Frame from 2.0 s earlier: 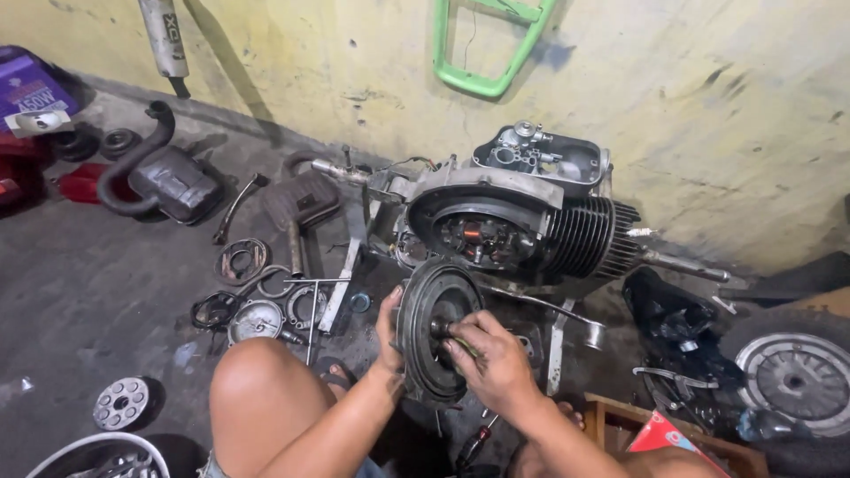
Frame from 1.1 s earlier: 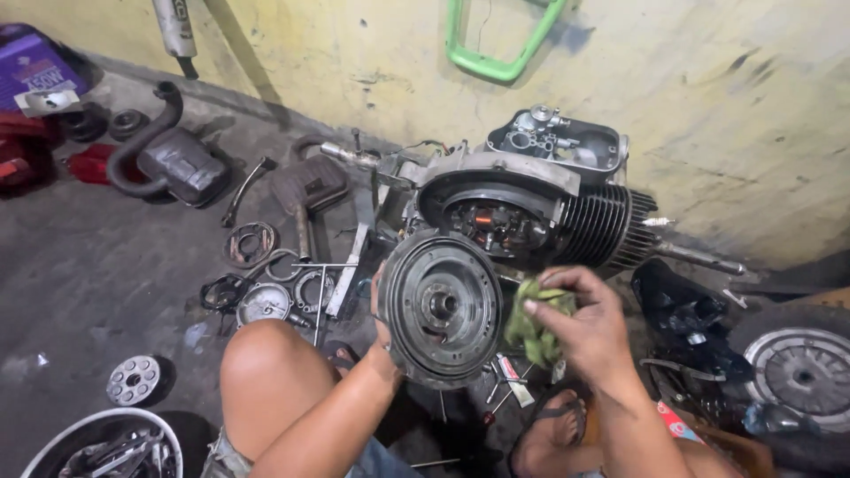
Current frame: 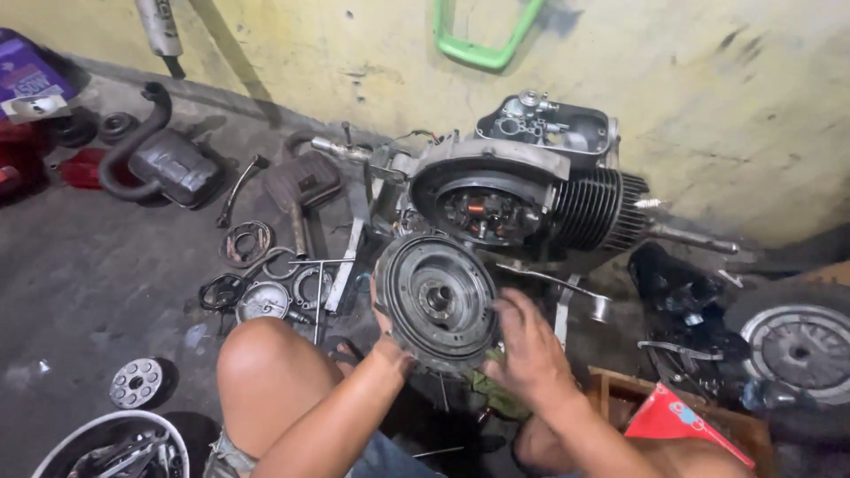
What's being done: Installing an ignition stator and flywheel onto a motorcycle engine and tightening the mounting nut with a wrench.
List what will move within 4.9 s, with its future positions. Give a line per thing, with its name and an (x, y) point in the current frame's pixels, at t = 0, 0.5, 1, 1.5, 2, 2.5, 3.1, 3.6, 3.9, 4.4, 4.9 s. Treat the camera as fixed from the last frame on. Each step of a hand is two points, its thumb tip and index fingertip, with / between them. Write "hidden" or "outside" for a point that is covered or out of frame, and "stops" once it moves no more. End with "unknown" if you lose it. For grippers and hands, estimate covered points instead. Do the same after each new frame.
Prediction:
finned metal flywheel: (437, 300) (475, 286) (492, 283) (459, 297) (484, 253) (479, 251) (483, 240) stops
left hand: (405, 275)/(452, 277) (427, 271)/(458, 282) (435, 278)/(457, 292) (394, 265)/(420, 278) (427, 242)/(435, 249) (429, 240)/(432, 244) (436, 235)/(439, 238) (437, 234)/(441, 236) stops
right hand: (490, 359)/(497, 303) (509, 311)/(516, 297) (539, 282)/(536, 277) (495, 334)/(498, 305) (519, 286)/(531, 258) (543, 257)/(538, 249) (540, 245)/(542, 236) (539, 248)/(543, 239) (539, 247)/(544, 239) (538, 249)/(543, 241) (541, 250)/(545, 247)

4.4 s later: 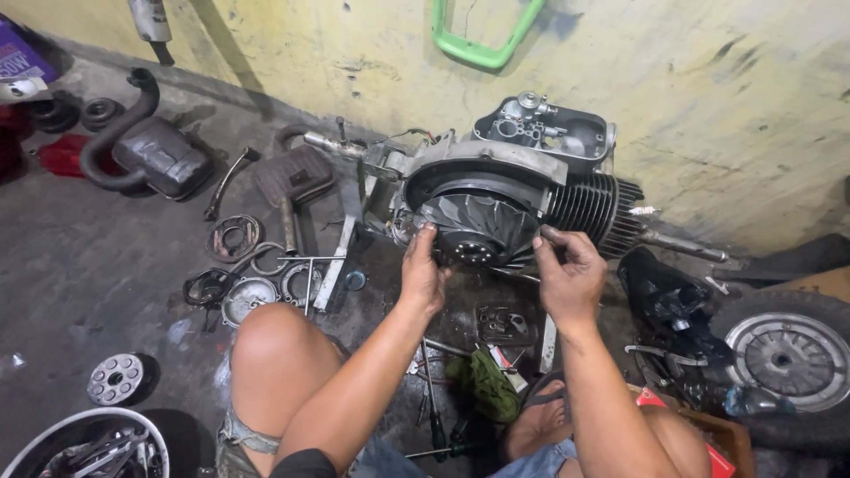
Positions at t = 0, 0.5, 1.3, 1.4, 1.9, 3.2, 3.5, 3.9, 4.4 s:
left hand: (435, 220)/(437, 220) (436, 222)/(437, 222) (435, 222)/(436, 222) (434, 222)/(436, 222) (434, 217)/(433, 221) (435, 220)/(423, 229) (439, 216)/(417, 224) (434, 221)/(419, 228) (424, 225)/(429, 235)
right hand: (536, 243)/(541, 235) (539, 245)/(544, 242) (528, 243)/(546, 224) (524, 246)/(541, 226) (531, 247)/(547, 226) (531, 241)/(549, 229) (529, 252)/(548, 235) (528, 245)/(545, 233) (518, 232)/(539, 221)

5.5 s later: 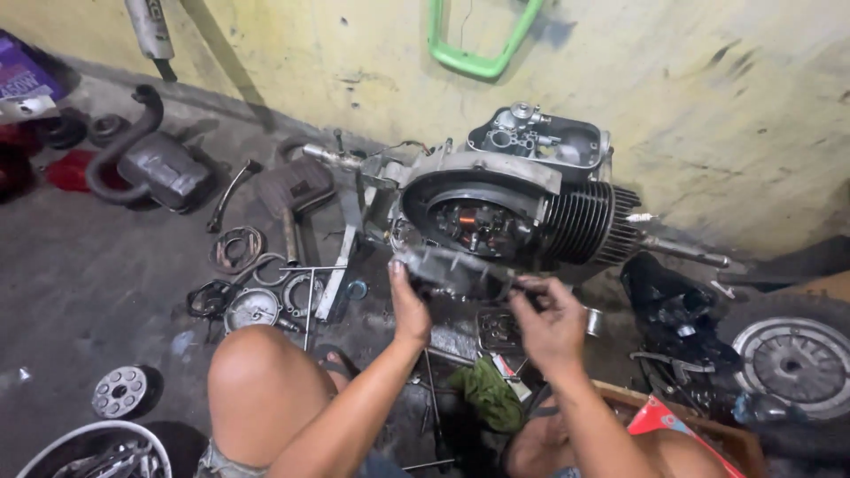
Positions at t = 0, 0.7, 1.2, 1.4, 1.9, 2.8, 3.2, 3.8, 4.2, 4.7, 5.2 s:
finned metal flywheel: (454, 275) (478, 252) (475, 239) (471, 239) (471, 241) (474, 242) (470, 239) (474, 236) (476, 234) stops
left hand: (398, 254)/(396, 250) (436, 265)/(417, 240) (444, 246)/(419, 231) (438, 246)/(414, 230) (457, 254)/(419, 235) (459, 255)/(423, 238) (454, 247)/(420, 230) (453, 242)/(423, 228) (453, 240)/(426, 226) (455, 239)/(432, 230) (454, 235)/(423, 230)
right hand: (512, 294)/(516, 289) (549, 254)/(553, 252) (528, 228)/(537, 221) (527, 232)/(534, 228) (525, 235)/(529, 235) (524, 231)/(528, 231) (525, 232)/(530, 233) (521, 229)/(531, 231) (517, 230)/(532, 228) (516, 230)/(545, 212) (520, 234)/(573, 185)

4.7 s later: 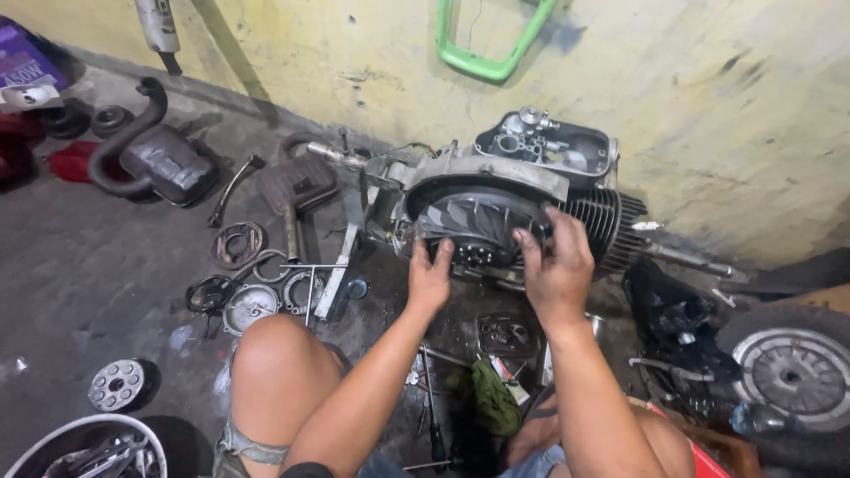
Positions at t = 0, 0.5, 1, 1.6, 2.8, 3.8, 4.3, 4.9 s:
left hand: (454, 239)/(432, 230) (453, 235)/(423, 229) (459, 217)/(433, 247) (465, 226)/(420, 251) (458, 219)/(428, 245) stops
right hand: (515, 230)/(544, 212) (519, 235)/(572, 186) (520, 237)/(568, 162) (519, 247)/(582, 162) stops

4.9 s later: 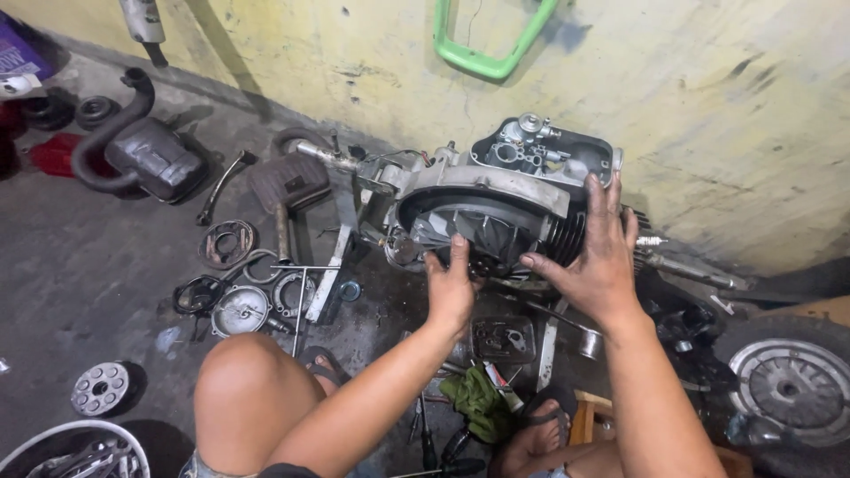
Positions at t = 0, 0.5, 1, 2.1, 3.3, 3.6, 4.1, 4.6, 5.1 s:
green rag: (474, 402) (474, 402) (474, 402) (474, 402) (457, 362) (449, 339) stops
left hand: (460, 233)/(432, 256) (457, 238)/(430, 275) (490, 241)/(423, 255) (497, 254)/(503, 270) (459, 341)/(444, 343) (446, 343)/(440, 346) (441, 348)/(436, 355) stops
right hand: (520, 263)/(592, 174) (521, 262)/(592, 174) (529, 269)/(593, 177) (499, 281)/(507, 280) (463, 373)/(472, 361) (451, 363)/(452, 354) (471, 351)/(469, 361) (466, 345)/(475, 339) (469, 356)/(473, 338)

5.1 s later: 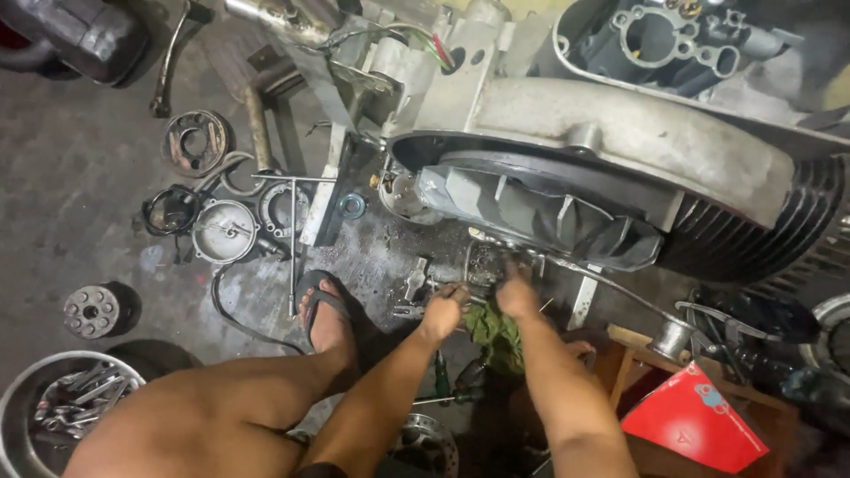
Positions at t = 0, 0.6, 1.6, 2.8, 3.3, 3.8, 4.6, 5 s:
clear plastic tub of small parts: (499, 266) (499, 266) (499, 266) (540, 342) (552, 344) (562, 354) (548, 339) (546, 342)
left hand: (468, 287)/(466, 290) (476, 286)/(469, 290) (438, 244)/(440, 255) (497, 342)/(516, 301) (504, 351)/(526, 305) (517, 356)/(536, 309) (491, 335)/(517, 291) (494, 340)/(519, 289)
right hand: (503, 287)/(508, 263) (503, 286)/(505, 278) (525, 276)/(527, 272) (561, 380)/(565, 343) (567, 364)/(587, 359) (547, 376)/(555, 375) (613, 386)/(617, 368) (620, 387)/(606, 366)

